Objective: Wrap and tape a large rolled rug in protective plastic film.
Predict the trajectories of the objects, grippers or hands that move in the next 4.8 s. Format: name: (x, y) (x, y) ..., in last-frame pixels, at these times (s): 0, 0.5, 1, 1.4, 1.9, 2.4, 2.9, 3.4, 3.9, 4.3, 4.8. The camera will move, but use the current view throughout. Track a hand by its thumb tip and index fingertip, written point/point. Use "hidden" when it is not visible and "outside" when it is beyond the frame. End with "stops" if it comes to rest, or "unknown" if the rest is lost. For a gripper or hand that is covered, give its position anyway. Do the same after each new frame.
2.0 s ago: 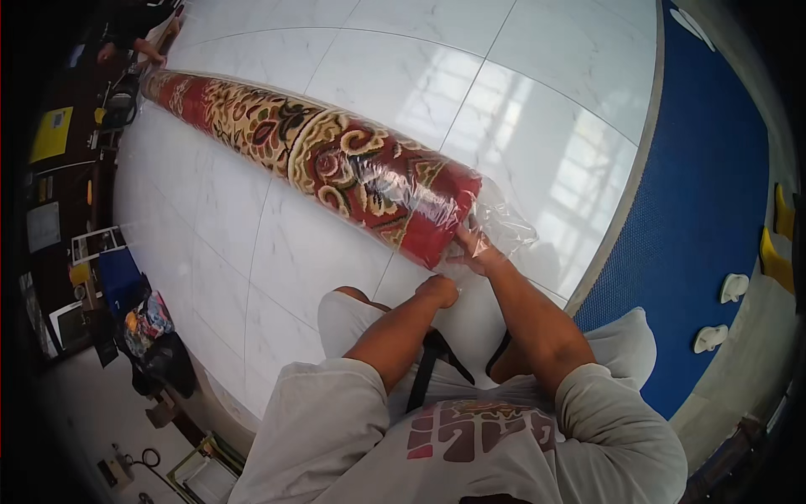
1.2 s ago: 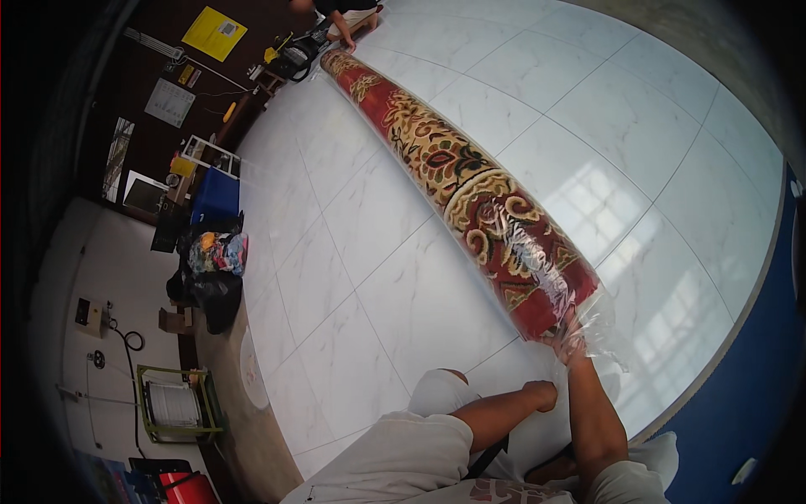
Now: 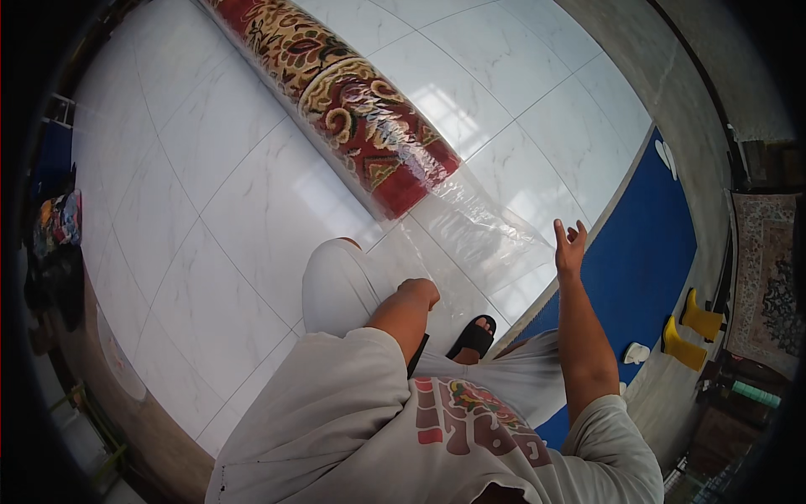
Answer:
rolled red patterned rug in clear plastic sleeve: (325, 76) (359, 81) (358, 64) (339, 61) (359, 68) (385, 73) (391, 86) (378, 88) (377, 84) (382, 84) (352, 78)
left hand: (425, 316)/(422, 302) (470, 276)/(466, 281) (494, 270)/(488, 274) (494, 259)/(490, 269) (498, 288)/(475, 257) (472, 278)/(469, 271) (452, 272)/(456, 272) (437, 266)/(437, 262) (452, 272)/(442, 261) (437, 242)/(441, 246) (439, 251)/(422, 250)
right hand: (555, 222)/(579, 222) (525, 260)/(536, 256) (524, 290)/(528, 290) (504, 287)/(511, 280) (537, 264)/(554, 247) (549, 260)/(537, 239) (515, 235)/(514, 241) (512, 233)/(508, 233) (508, 249)/(513, 239) (500, 214)/(507, 231) (488, 217)/(494, 217)

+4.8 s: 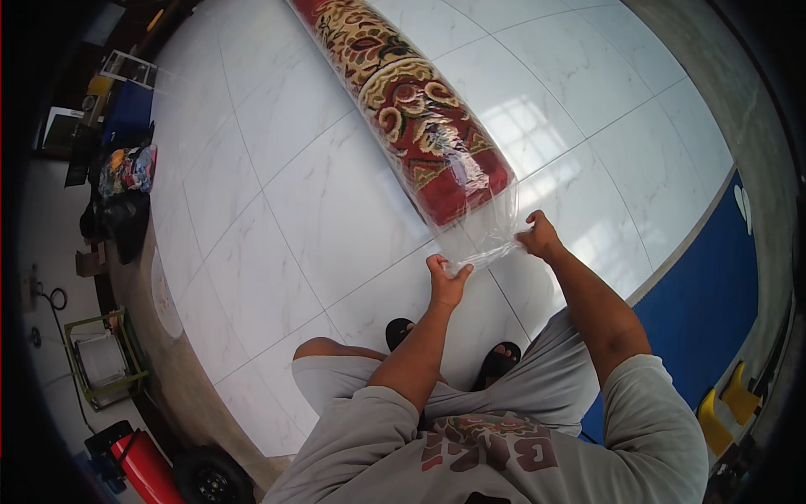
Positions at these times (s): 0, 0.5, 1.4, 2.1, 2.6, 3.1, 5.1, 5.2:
rolled red patterned rug in clear plastic sleeve: (382, 73) (377, 46) (403, 75) (393, 62) (386, 63) (406, 77) stops
left hand: (462, 260)/(444, 257) (455, 259)/(456, 250) (462, 244)/(461, 243) (479, 249)/(464, 241) (446, 237)/(453, 237) (460, 249)/(465, 243) (488, 232)/(486, 238) (484, 240)/(484, 244)
right hand: (520, 231)/(528, 231) (528, 258)/(519, 234) (520, 222)/(515, 230) (517, 234)/(527, 225) (512, 206)/(513, 220) (526, 216)/(521, 218) (489, 230)/(491, 227) (494, 234)/(489, 224)

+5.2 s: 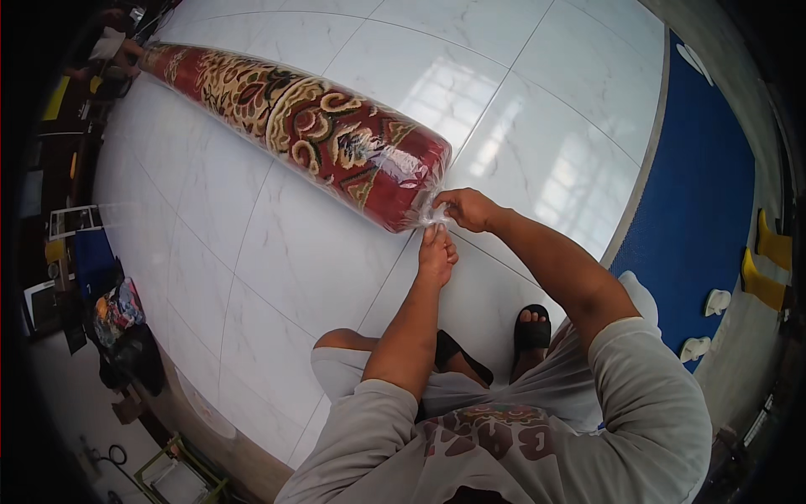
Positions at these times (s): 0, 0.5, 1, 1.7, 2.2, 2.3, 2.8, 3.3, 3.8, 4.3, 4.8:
rolled red patterned rug in clear plastic sleeve: (280, 108) (282, 106) (293, 101) (253, 100) (271, 99) (263, 105) (280, 110) (289, 103) (299, 104) (293, 104) (301, 103)
left hand: (441, 223)/(444, 227) (437, 232)/(442, 235) (431, 218)/(436, 227) (441, 215)/(444, 215) (446, 231)/(443, 224) (446, 227)/(445, 228) (446, 219)/(440, 217) (431, 235)/(424, 234) (437, 207)/(433, 203) (430, 209)/(430, 202) (427, 208)/(428, 203)
right hand: (448, 212)/(438, 206) (454, 229)/(433, 223) (443, 217)/(440, 219) (455, 235)/(446, 221) (441, 220)/(441, 213) (434, 202)/(432, 199) (443, 211)/(439, 212) (437, 228)/(433, 216) (448, 210)/(442, 208) (452, 206)/(454, 209) (437, 205)/(437, 206)

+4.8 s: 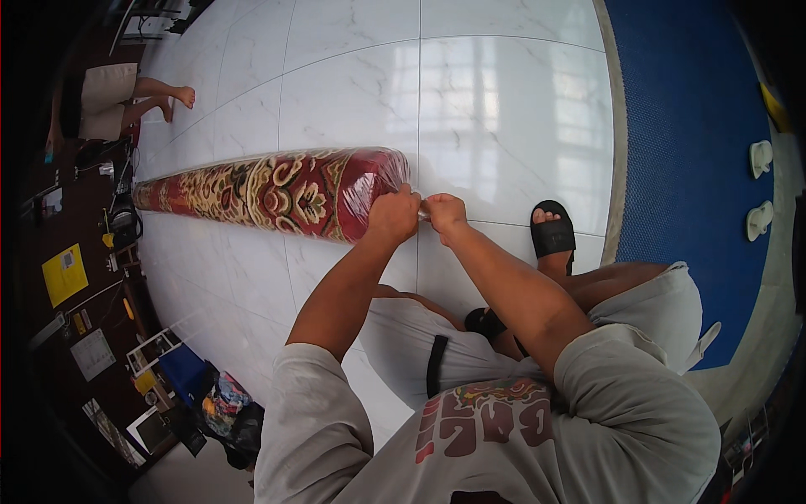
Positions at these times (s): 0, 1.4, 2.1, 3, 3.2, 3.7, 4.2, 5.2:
left hand: (410, 213)/(409, 207) (421, 224)/(422, 223) (430, 221)/(430, 222) (415, 223)/(427, 220) (414, 225)/(426, 227) (437, 223)/(446, 223) (434, 202)/(431, 196) (429, 227)/(435, 226)
right hand: (422, 202)/(423, 202) (432, 215)/(425, 212) (435, 213)/(438, 209) (418, 186)/(417, 196) (429, 187)/(425, 196) (438, 176)/(443, 180) (439, 204)/(443, 206) (431, 215)/(416, 217)

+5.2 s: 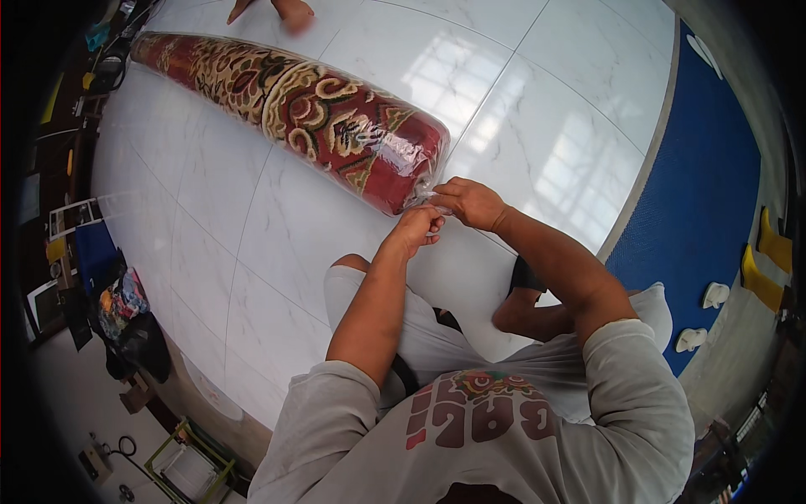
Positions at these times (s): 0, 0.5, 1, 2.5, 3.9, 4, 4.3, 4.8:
rolled red patterned rug in clear plastic sleeve: (277, 96) (276, 91) (270, 93) (251, 89) (283, 92) (271, 96) (273, 92) (162, 65)
left hand: (438, 214)/(444, 216) (434, 182)/(437, 190) (433, 203)/(432, 202) (455, 190)/(451, 180) (438, 214)/(438, 216) (424, 206)/(427, 208) (421, 200)/(428, 198) (393, 233)/(397, 228)
right hand: (449, 205)/(435, 200) (449, 204)/(438, 196) (429, 194)/(439, 189) (459, 184)/(459, 185) (440, 163)/(439, 178) (430, 170)/(428, 180) (427, 185)/(426, 186) (454, 206)/(456, 191)

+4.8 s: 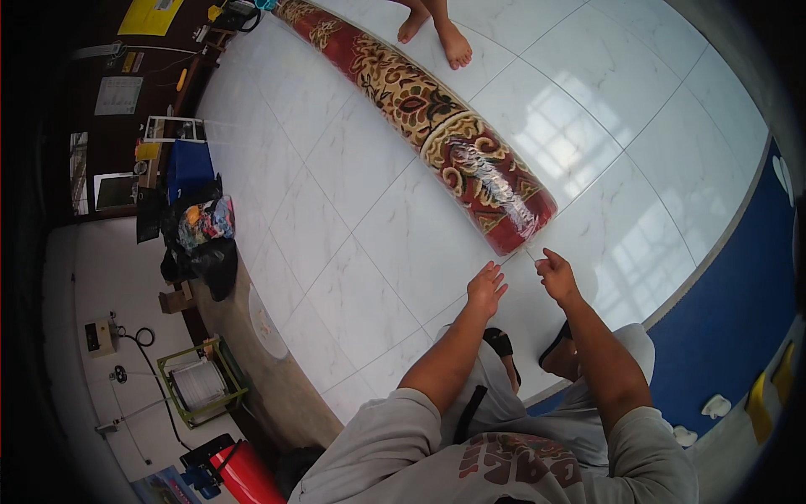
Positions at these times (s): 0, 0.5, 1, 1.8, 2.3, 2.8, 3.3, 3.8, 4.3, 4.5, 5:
rolled red patterned rug in clear plastic sleeve: (416, 107) (416, 107) (416, 107) (416, 107) (416, 107) (416, 107) (416, 107) (416, 107) (416, 107) (416, 107) (469, 98)
turquoise tape dispenser: (264, 4) (264, 4) (264, 4) outside (328, 72) (431, 199) (436, 76) outside (399, 38) (419, 32) (464, 20)
left hand: (492, 266)/(494, 262) (410, 428)/(417, 424) (424, 322)/(425, 316) (371, 265)/(379, 267) (196, 122)/(288, 73) (311, 184)/(385, 133) (347, 68)/(422, 44) (482, 88)/(505, 105) (429, 159)/(433, 160) (423, 178)/(420, 182) (435, 167)/(441, 167)
right hand: (540, 263)/(545, 251) (626, 373)/(632, 368) (312, 45)/(333, 51) outside (272, 23)/(288, 36) (503, 159)/(310, 33) outside/(459, 18) outside (397, 52)/(401, 50) (423, 49)/(426, 46) (470, 39)/(473, 28)

